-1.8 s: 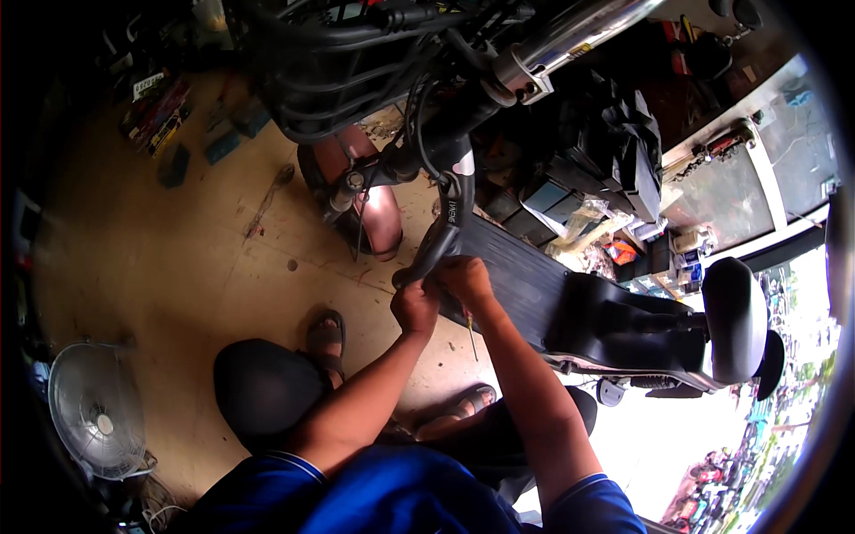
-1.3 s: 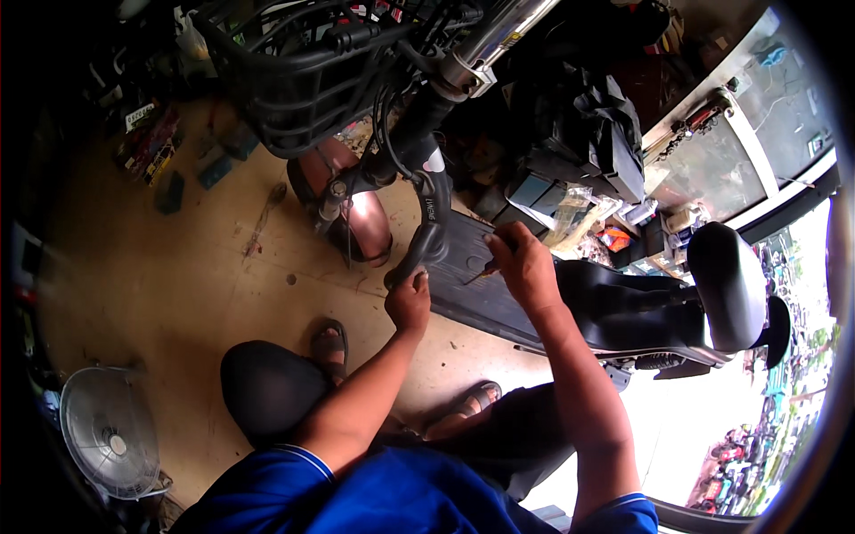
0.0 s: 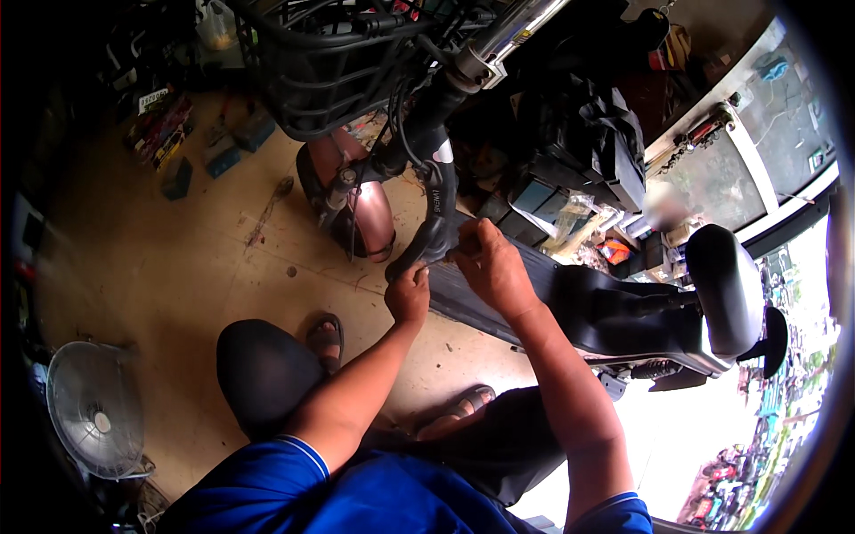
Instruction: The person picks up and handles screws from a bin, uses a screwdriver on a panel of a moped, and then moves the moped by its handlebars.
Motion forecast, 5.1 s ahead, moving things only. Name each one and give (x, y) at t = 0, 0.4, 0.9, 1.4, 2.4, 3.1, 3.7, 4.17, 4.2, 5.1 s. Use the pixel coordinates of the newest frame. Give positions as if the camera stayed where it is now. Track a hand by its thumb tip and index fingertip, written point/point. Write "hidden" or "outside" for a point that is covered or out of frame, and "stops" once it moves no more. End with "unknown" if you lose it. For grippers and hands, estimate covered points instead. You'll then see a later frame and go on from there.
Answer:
thin screwdriver: (450, 255) (434, 252) (444, 248) (433, 251) (428, 248) (432, 245) stops
left hand: (424, 268)/(421, 263) (425, 269)/(420, 262) (427, 268)/(423, 263) (425, 269)/(421, 264) (429, 273)/(427, 272) (441, 250)/(451, 238) (445, 254)/(455, 244) (441, 252)/(449, 243) (442, 252)/(450, 243) (445, 252)/(454, 247)
right hand: (459, 255)/(471, 234) (443, 236)/(447, 210) (453, 240)/(458, 214) (436, 240)/(446, 222) (439, 240)/(443, 209) (444, 242)/(448, 230) (452, 236)/(453, 232) (450, 230)/(451, 222) stops

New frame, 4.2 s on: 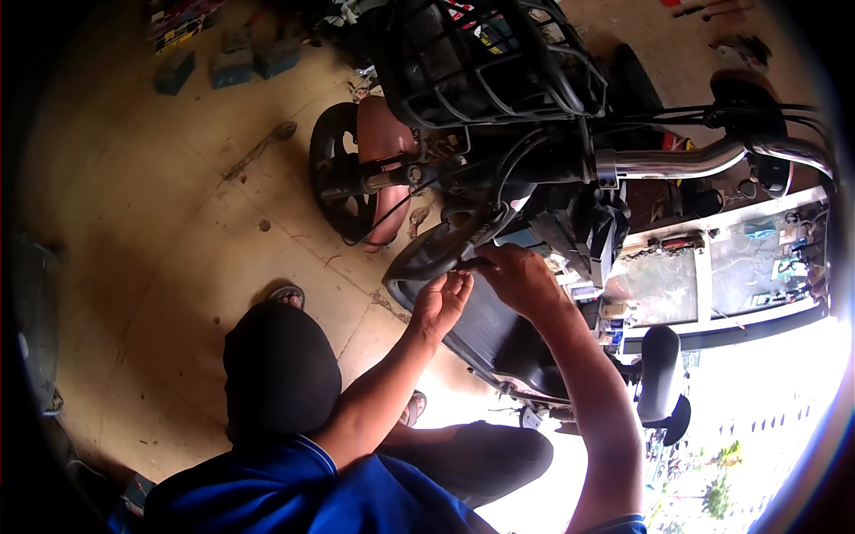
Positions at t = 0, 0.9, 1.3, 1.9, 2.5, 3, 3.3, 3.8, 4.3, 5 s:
left hand: (445, 268)/(454, 263) (447, 269)/(456, 267) (446, 270)/(454, 266) (443, 272)/(452, 270) (419, 286)/(407, 278) (415, 280)/(410, 274) stops
right hand: (483, 264)/(483, 255) (483, 264)/(481, 256) (483, 271)/(483, 265) (478, 270)/(485, 262) (481, 269)/(473, 255) (475, 270)/(470, 259) (470, 269)/(475, 266) (468, 268)/(470, 261) (474, 268)/(471, 264) (467, 272)/(469, 265)

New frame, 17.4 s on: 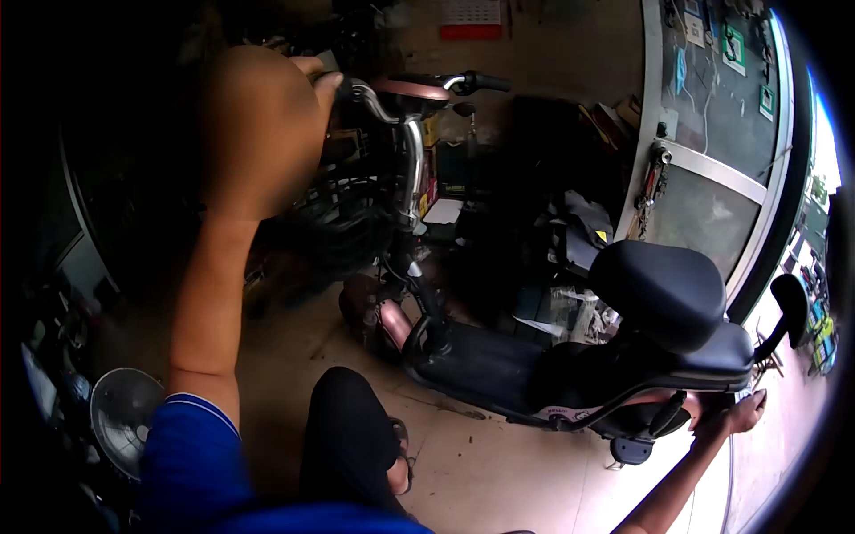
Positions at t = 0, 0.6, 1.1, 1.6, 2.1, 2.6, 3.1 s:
black and pink moped: (501, 367) (501, 367) (501, 367) (501, 367) (497, 368) (489, 394) (493, 392)
right hand: (764, 389)/(763, 389) (725, 308)/(721, 300) (717, 256)/(717, 262) (708, 282)/(714, 283) (732, 304)/(741, 274) (772, 340)/(783, 337) (770, 338)/(779, 335)

